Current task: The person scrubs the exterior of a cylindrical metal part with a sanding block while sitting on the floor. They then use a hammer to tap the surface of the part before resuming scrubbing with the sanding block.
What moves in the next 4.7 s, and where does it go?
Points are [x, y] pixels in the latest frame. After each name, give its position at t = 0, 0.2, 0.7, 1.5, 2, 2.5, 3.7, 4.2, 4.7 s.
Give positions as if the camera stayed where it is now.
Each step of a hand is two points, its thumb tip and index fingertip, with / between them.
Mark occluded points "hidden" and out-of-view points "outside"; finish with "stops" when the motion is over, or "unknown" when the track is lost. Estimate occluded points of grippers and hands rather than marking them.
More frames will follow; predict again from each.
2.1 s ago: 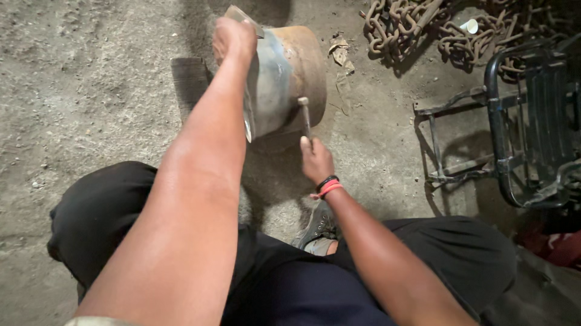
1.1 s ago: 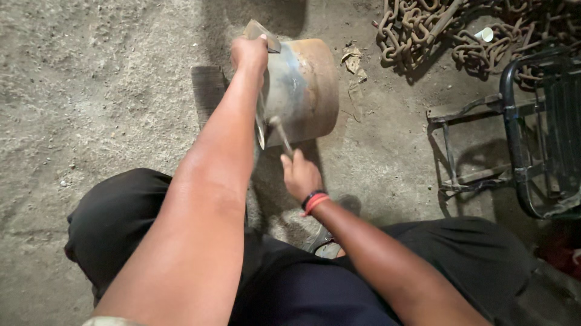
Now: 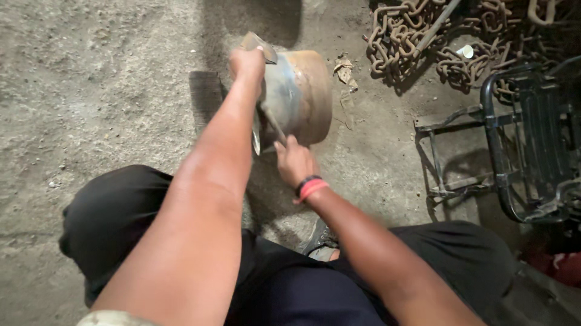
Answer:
small rod-like metal hammer: [276, 126] [281, 152] [283, 152] [326, 107] [321, 111] [341, 97] [328, 96] [317, 109] [318, 116]
flat brown sanding pad: [260, 47] [259, 47] [258, 48] [270, 76] stops
left hand: [260, 47]/[253, 51] [261, 48]/[252, 53] [260, 51]/[252, 56] [271, 80]/[262, 77] [269, 89]/[258, 88] stops
right hand: [278, 144]/[289, 146] [285, 166]/[297, 168] [287, 165]/[297, 171] [321, 122]/[317, 133] [320, 126]/[324, 133] [335, 119]/[338, 126] [328, 121]/[332, 128] [321, 126]/[326, 133] [322, 129]/[327, 135]

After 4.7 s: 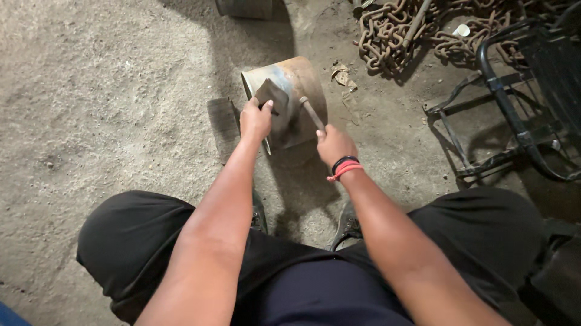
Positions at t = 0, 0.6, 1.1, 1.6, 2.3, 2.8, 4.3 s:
small rod-like metal hammer: [314, 117] [315, 105] [321, 93] [313, 114] [315, 110] [312, 114] [335, 121]
right hand: [319, 127]/[326, 132] [318, 119]/[327, 127] [324, 115]/[331, 121] [319, 126]/[327, 130] [318, 127]/[327, 130] [321, 126]/[328, 131] [335, 133]/[342, 132]

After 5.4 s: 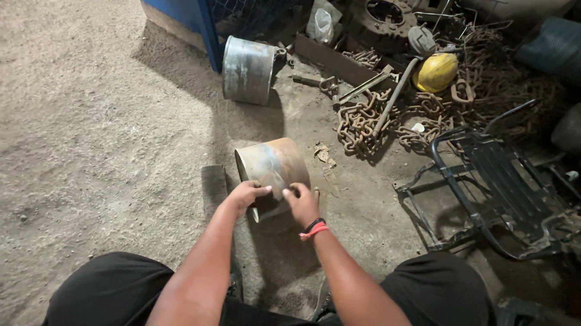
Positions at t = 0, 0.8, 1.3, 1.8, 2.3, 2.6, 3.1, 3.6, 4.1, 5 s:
rusty cylindrical metal part: [274, 174] [264, 173] [264, 177] [275, 189] [280, 191] stops
flat brown sanding pad: [270, 192] [310, 181] [306, 186] [299, 183] hidden hidden hidden hidden hidden hidden
left hand: [270, 189]/[269, 192] [262, 175]/[262, 187] [249, 171]/[256, 179] [249, 175]/[255, 186] [255, 177]/[261, 185] [256, 177]/[261, 183] [256, 177]/[259, 184] [255, 177]/[258, 186] [253, 176]/[255, 185] [253, 175]/[260, 186]
right hand: [286, 192]/[293, 186] [311, 181]/[314, 183] [310, 187]/[317, 189] [302, 189]/[308, 189] [290, 187]/[296, 172] [284, 191]/[286, 173] [288, 187]/[291, 171] [290, 186]/[295, 171] [291, 186]/[295, 172] [268, 201]/[268, 185]

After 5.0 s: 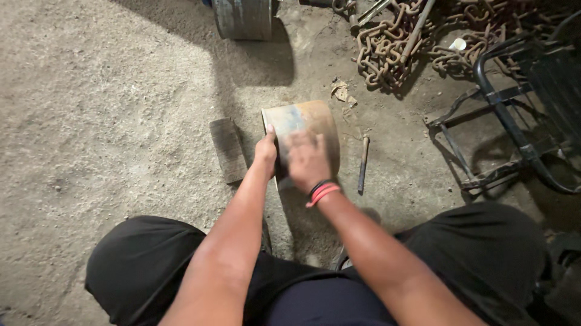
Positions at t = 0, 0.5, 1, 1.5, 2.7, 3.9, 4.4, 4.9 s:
left hand: [271, 127]/[280, 137] [269, 126]/[279, 136] [269, 124]/[278, 133] [269, 124]/[279, 134] [271, 127]/[285, 135] [266, 125]/[272, 127] [266, 126]/[273, 127] [266, 126]/[267, 125]
right hand: [290, 155]/[289, 138] [288, 155]/[288, 137] [290, 154]/[293, 135] [287, 157]/[291, 137] [315, 131]/[326, 113] [280, 161]/[284, 139] [286, 152]/[291, 132] [295, 149]/[300, 135]

